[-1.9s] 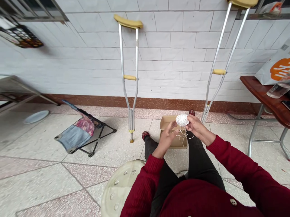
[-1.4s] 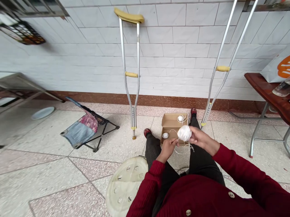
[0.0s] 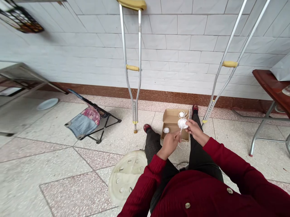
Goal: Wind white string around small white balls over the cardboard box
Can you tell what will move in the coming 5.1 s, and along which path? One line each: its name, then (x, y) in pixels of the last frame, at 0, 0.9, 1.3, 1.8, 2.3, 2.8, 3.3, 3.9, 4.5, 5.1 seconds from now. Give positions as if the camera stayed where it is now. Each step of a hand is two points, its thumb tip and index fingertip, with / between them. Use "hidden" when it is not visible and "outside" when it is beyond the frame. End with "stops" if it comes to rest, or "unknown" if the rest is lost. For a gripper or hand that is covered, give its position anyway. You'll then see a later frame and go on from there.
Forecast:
large ball of white string: (183, 124) (186, 141) (183, 132) (185, 118) (182, 147) (183, 119) (184, 128) (201, 95) (228, 68) (185, 90)
left hand: (181, 134)/(182, 141) (182, 135)/(181, 140) (181, 138)/(181, 144) (183, 139)/(182, 148) (175, 132)/(175, 136) (180, 139)/(180, 146) (182, 132)/(181, 137) (172, 141)/(176, 137) (142, 133)/(143, 138) (188, 105)/(190, 109)
right hand: (184, 124)/(184, 122) (187, 138)/(187, 139) (185, 135)/(181, 127) (186, 118)/(187, 116) (184, 146)/(182, 142) (186, 120)/(186, 117) (184, 130)/(185, 125) (203, 94)/(206, 94) (231, 65)/(230, 67) (187, 92)/(189, 84)

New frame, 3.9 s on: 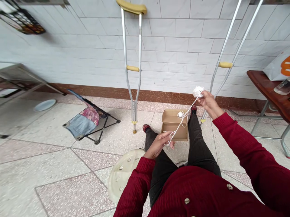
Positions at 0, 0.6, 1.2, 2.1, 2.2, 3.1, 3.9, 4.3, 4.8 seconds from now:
large ball of white string: (198, 92) (223, 67) (183, 87) (184, 114) (185, 110) (188, 102) (184, 102) (185, 104) (184, 122)
left hand: (171, 135)/(175, 133) (142, 130)/(142, 136) (185, 100)/(188, 105) (185, 121)/(183, 127) (184, 122)/(184, 128) (171, 129)/(172, 127) (184, 117)/(185, 123) (184, 125)/(187, 130) (179, 127)/(179, 133)
right hand: (200, 92)/(203, 92) (225, 64)/(224, 66) (184, 89)/(187, 82) (186, 115)/(187, 111) (186, 110)/(187, 106) (190, 101)/(191, 97) (185, 103)/(187, 97) (186, 103)/(188, 101) (187, 122)/(185, 119)

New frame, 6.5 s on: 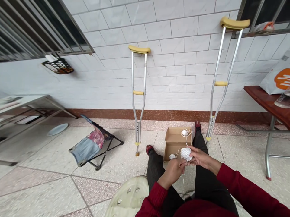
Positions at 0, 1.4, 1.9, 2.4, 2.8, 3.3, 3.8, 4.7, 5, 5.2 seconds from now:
large ball of white string: (186, 154) (187, 147) (194, 114) (190, 115) (189, 118) (187, 118) (183, 148) (183, 128) (183, 129) (183, 136)
left hand: (186, 163)/(186, 171) (186, 159)/(183, 165) (163, 150)/(166, 149) (183, 131)/(184, 127) (184, 134)/(188, 139) (185, 146)/(186, 151) (174, 139)/(178, 141) (183, 143)/(185, 149) (185, 147)/(187, 155) (182, 142)/(182, 149)
right hand: (189, 155)/(185, 148) (186, 147)/(187, 142) (196, 113)/(196, 112) (190, 117)/(189, 109) (189, 119)/(188, 113) (189, 116)/(189, 116) (185, 146)/(183, 145) (184, 126)/(185, 126) (185, 126)/(185, 126) (185, 134)/(184, 135)

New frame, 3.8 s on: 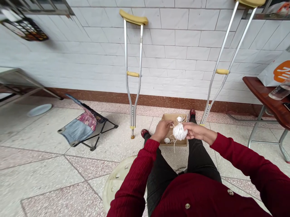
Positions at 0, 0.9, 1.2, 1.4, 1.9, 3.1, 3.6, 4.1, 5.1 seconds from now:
large ball of white string: (180, 131) (181, 113) (182, 113) (181, 120) (181, 120) (182, 120) (181, 114) (182, 112) (181, 115)
left hand: (171, 124)/(174, 125) (180, 127)/(181, 133) (182, 131)/(182, 138) (178, 127)/(178, 133) (180, 124)/(179, 130) (181, 127)/(181, 133) (178, 124)/(181, 130) (179, 132)/(180, 138) (179, 132)/(178, 140)
right hand: (182, 130)/(180, 128) (181, 112)/(182, 112) (184, 111)/(183, 111) (184, 118)/(182, 119) (182, 119)/(184, 117) (183, 119)/(183, 116) (182, 113)/(182, 110) (185, 108)/(183, 109) (185, 116)/(183, 111)

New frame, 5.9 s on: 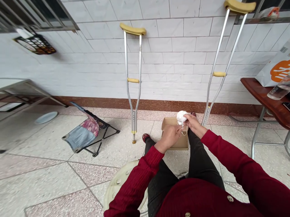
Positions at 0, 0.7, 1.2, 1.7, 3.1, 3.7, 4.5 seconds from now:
large ball of white string: (182, 117) (193, 115) (183, 141) (182, 136) (181, 124) (182, 137) (186, 106)
left hand: (183, 128)/(182, 135) (185, 143)/(186, 149) (168, 123)/(171, 124) (169, 121)/(169, 123) (175, 133)/(176, 139) (177, 125)/(174, 130) (180, 142)/(180, 145)
right hand: (183, 116)/(184, 116) (195, 113)/(193, 113) (186, 141)/(185, 138) (183, 135)/(184, 132) (184, 123)/(183, 121) (184, 136)/(183, 133) (190, 104)/(187, 104)

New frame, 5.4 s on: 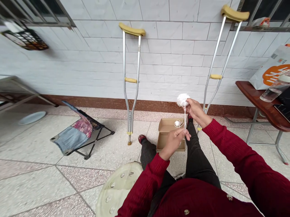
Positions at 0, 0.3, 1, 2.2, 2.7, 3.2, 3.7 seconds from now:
large ball of white string: (183, 100) (180, 126) (178, 120) (178, 117) (176, 141) (178, 114) (175, 119)
left hand: (187, 131)/(190, 140) (171, 135)/(170, 141) (176, 125)/(177, 132) (177, 136)/(179, 141) (169, 124)/(170, 128) (173, 121)/(172, 128) (173, 128)/(173, 133)
right hand: (186, 99)/(186, 99) (183, 124)/(181, 124) (179, 121)/(179, 115) (180, 115)/(180, 112) (179, 139)/(176, 136) (179, 114)/(180, 112) (178, 123)/(174, 113)

